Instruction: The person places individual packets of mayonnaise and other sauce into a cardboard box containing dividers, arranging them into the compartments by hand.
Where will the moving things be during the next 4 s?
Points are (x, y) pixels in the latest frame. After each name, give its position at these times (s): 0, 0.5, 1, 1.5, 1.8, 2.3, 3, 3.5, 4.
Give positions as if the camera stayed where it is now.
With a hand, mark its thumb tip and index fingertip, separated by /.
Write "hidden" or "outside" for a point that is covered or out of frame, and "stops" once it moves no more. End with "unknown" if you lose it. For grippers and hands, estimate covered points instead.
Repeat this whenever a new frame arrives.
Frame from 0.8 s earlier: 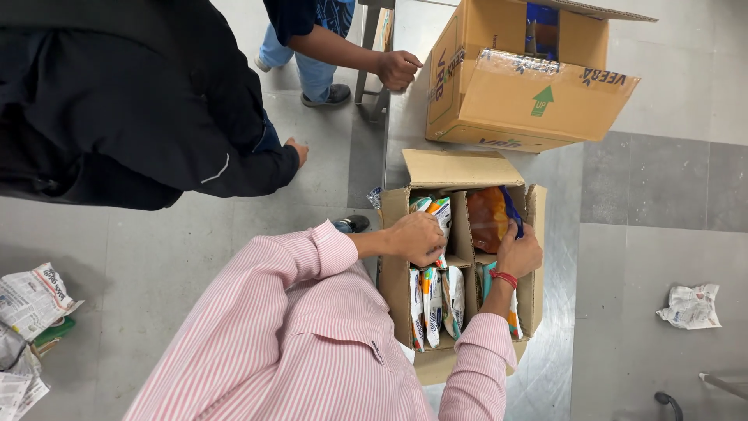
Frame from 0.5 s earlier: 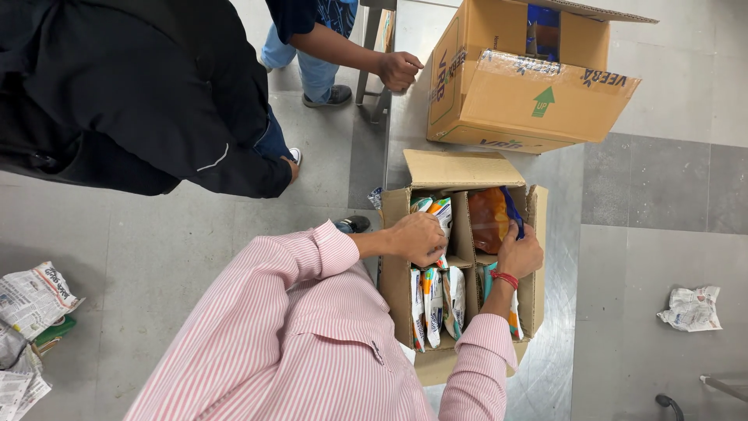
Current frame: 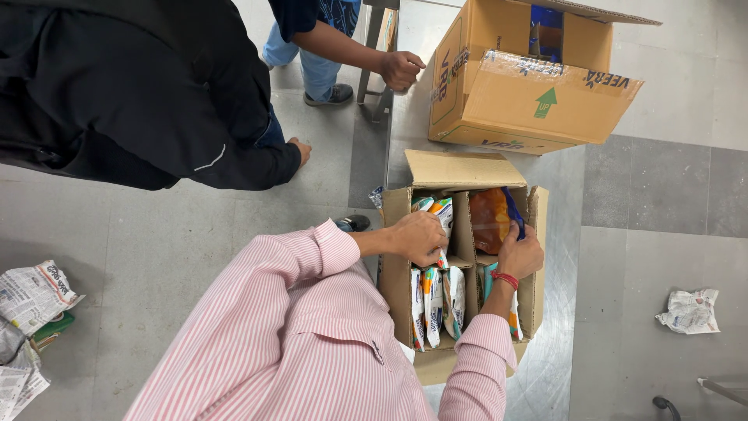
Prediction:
right hand: (515, 223)/(520, 227) (515, 222)/(520, 227) (514, 222)/(521, 226) (515, 222)/(521, 227) (514, 222)/(520, 227) (513, 222)/(520, 226) (514, 222)/(524, 226) (506, 244)/(514, 236) (507, 244)/(513, 237)

